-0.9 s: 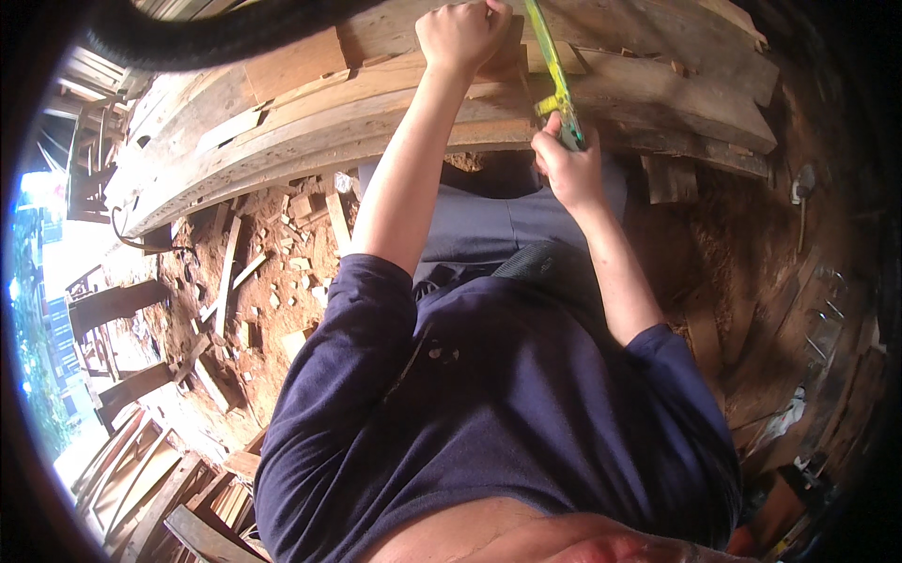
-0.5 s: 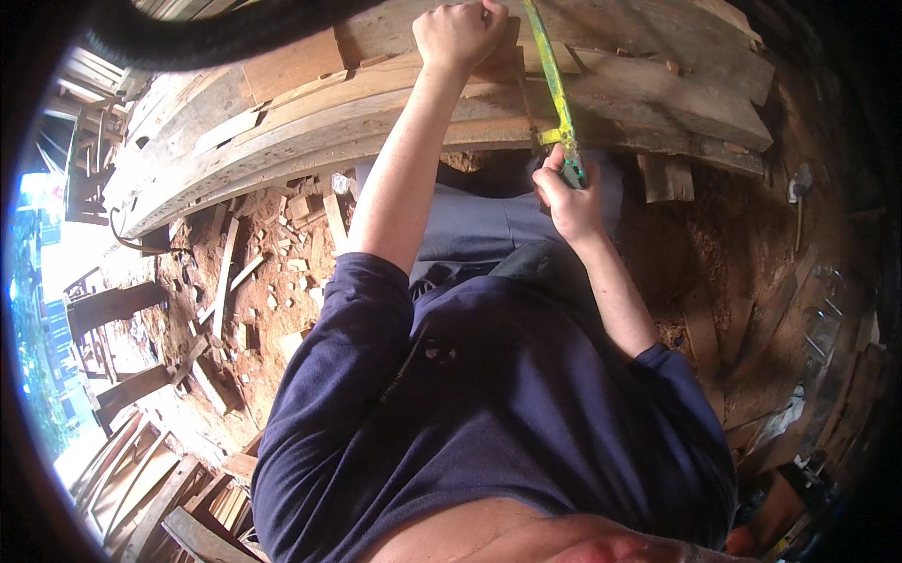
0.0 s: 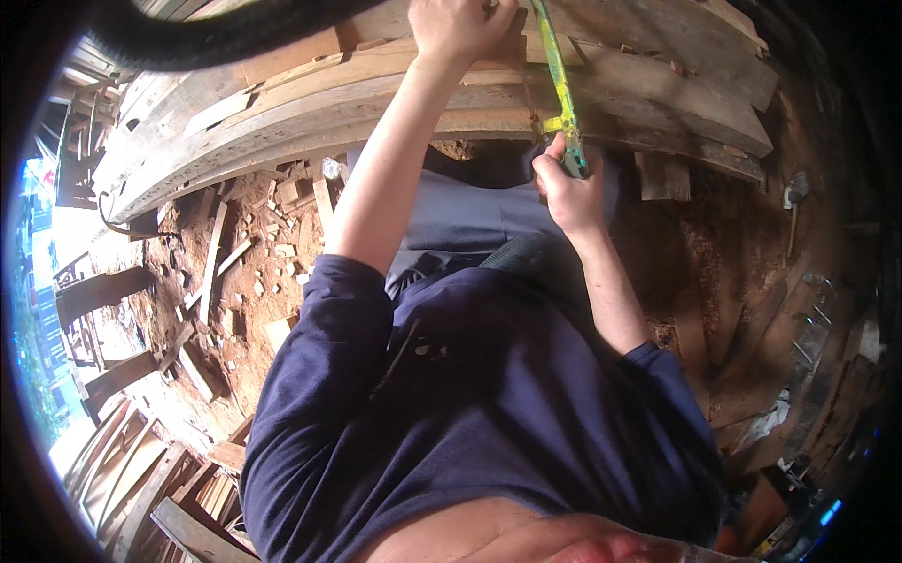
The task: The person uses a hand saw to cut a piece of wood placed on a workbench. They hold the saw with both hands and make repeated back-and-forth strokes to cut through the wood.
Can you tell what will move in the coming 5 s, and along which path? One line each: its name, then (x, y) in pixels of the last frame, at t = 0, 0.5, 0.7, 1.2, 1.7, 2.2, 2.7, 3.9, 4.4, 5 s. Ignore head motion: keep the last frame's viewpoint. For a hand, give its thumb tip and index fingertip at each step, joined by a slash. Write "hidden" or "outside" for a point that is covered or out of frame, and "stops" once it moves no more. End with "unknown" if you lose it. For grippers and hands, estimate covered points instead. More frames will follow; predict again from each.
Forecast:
yellow hacksaw with green handle: (558, 76) (561, 72) (559, 70) (559, 72) (565, 77) (571, 58) (559, 50) stops
left hand: outside (413, 133)/(419, 76) (237, 210)/(228, 130) (416, 2)/outside (512, 3)/(502, 9) stops
right hand: (536, 157)/(546, 164) (540, 154)/(549, 166) (540, 155)/(550, 165) (538, 155)/(552, 169) (541, 163)/(549, 174) (541, 141)/(552, 151) (534, 116)/(543, 123) (533, 121)/(546, 132) stops

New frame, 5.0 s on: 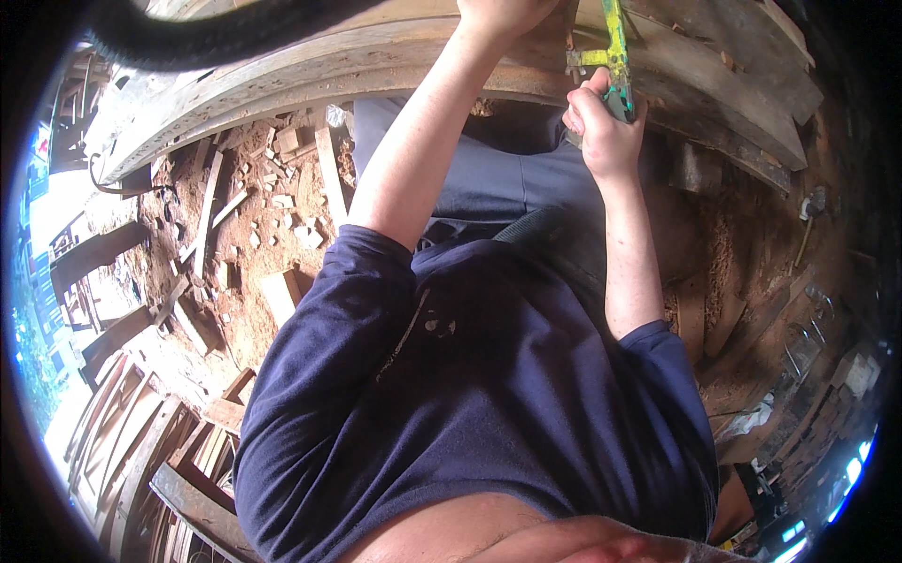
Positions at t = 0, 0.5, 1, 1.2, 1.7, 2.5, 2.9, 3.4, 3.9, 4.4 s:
left hand: outside outside outside outside outside (145, 385)/(144, 305) (67, 261)/(112, 211) (715, 287)/(701, 317) (698, 402)/(670, 413) (710, 447)/(721, 437)

